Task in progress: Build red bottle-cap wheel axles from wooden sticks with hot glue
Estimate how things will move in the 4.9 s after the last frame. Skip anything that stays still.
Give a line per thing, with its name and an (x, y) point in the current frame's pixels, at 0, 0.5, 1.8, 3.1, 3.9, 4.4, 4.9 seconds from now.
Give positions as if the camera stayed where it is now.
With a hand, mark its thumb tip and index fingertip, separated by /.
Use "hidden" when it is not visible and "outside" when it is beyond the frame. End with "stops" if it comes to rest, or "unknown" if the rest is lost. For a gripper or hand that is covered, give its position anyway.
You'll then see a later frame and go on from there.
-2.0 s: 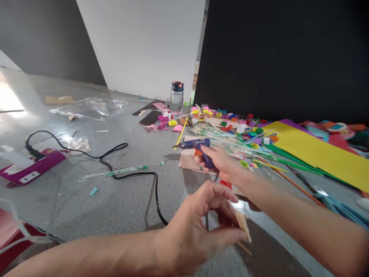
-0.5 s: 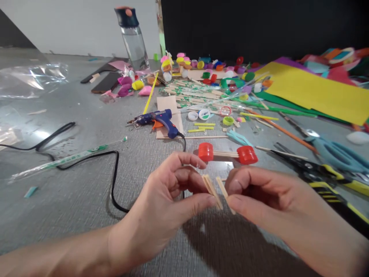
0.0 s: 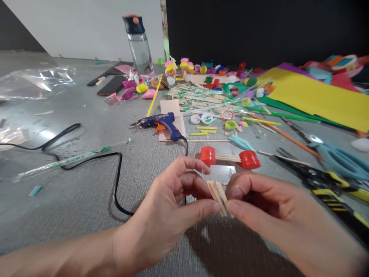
bundle of glued wooden sticks: (216, 197) (216, 198) (217, 198) (223, 200) (224, 201) (223, 193) (223, 194)
left hand: (230, 207)/(210, 175) (228, 212)/(211, 177) (225, 206)/(212, 177) (213, 177)/(209, 191) (213, 186)/(212, 197) (212, 173)/(215, 182) (210, 173)/(213, 188)
right hand: (222, 197)/(232, 211) (221, 198)/(232, 214) (223, 196)/(235, 216) (234, 213)/(248, 226) (234, 214)/(243, 227) (230, 202)/(248, 220) (233, 204)/(249, 218)

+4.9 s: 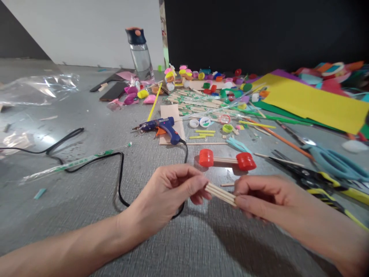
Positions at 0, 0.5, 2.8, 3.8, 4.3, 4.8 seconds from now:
bundle of glued wooden sticks: (221, 194) (227, 200) (253, 175) (250, 192) (244, 183) (245, 184)
stick axle with red bottle-cap wheels: (226, 160) (226, 160) (226, 160) (226, 160) (226, 160) (230, 175)
left hand: (208, 174)/(211, 187) (205, 177)/(198, 189) outside/(198, 264) (268, 192)/(254, 190) (211, 170)/(214, 141) (214, 182)/(215, 176)
right hand: (230, 203)/(246, 217) (234, 200)/(243, 219) (268, 187)/(280, 209) (259, 197)/(257, 200) (252, 178)/(250, 181) (252, 179)/(249, 183)

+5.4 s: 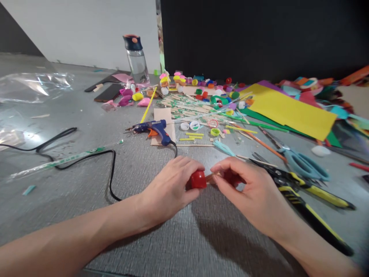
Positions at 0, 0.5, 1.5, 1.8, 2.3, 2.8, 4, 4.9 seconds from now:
blue hot glue gun: (155, 128) (155, 128) (155, 128) (155, 128) (155, 128) (155, 128) (158, 113) (262, 130)
bundle of glued wooden sticks: (210, 178) (212, 174) (213, 163) (212, 162) (217, 150) (194, 157) (231, 252) (224, 228)
stick axle with red bottle-cap wheels: (214, 179) (211, 179) (225, 181) (224, 183) (215, 175) (211, 175) stops
left hand: (202, 187)/(206, 178) (203, 182)/(207, 183) (216, 202)/(209, 173) (217, 210)/(214, 189) (198, 181)/(203, 165) (204, 163)/(202, 172) (230, 260)/(224, 246) (209, 217)/(227, 228)
right hand: (216, 176)/(213, 178) (211, 180)/(205, 175) (225, 161)/(222, 163) (214, 166)/(216, 165) (219, 149)/(225, 157) (211, 156)/(204, 155) (168, 124)/(173, 125) (269, 161)/(257, 150)

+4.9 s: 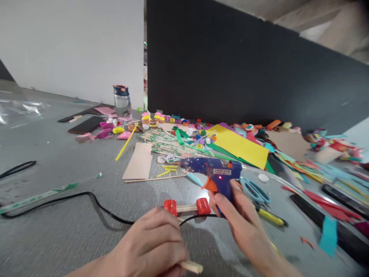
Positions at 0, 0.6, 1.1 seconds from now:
blue hot glue gun: (214, 171) (197, 194) (182, 206)
bundle of glued wooden sticks: (189, 266) (169, 227) (165, 225)
left hand: (177, 257)/(191, 265) (190, 225)/(188, 229) (191, 232)/(185, 238)
right hand: (221, 195)/(217, 185) (209, 221)/(196, 208) (192, 241)/(187, 200)

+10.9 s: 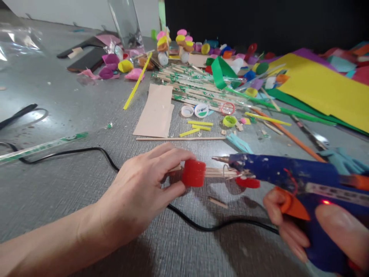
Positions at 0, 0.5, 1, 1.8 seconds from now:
bundle of glued wooden sticks: (174, 171) (183, 195) (17, 196) hidden
stick axle with red bottle-cap wheels: (219, 173) (229, 192) (102, 189) hidden
left hand: (180, 176)/(197, 165) (192, 200)/(201, 187) (75, 202)/(85, 188) unknown

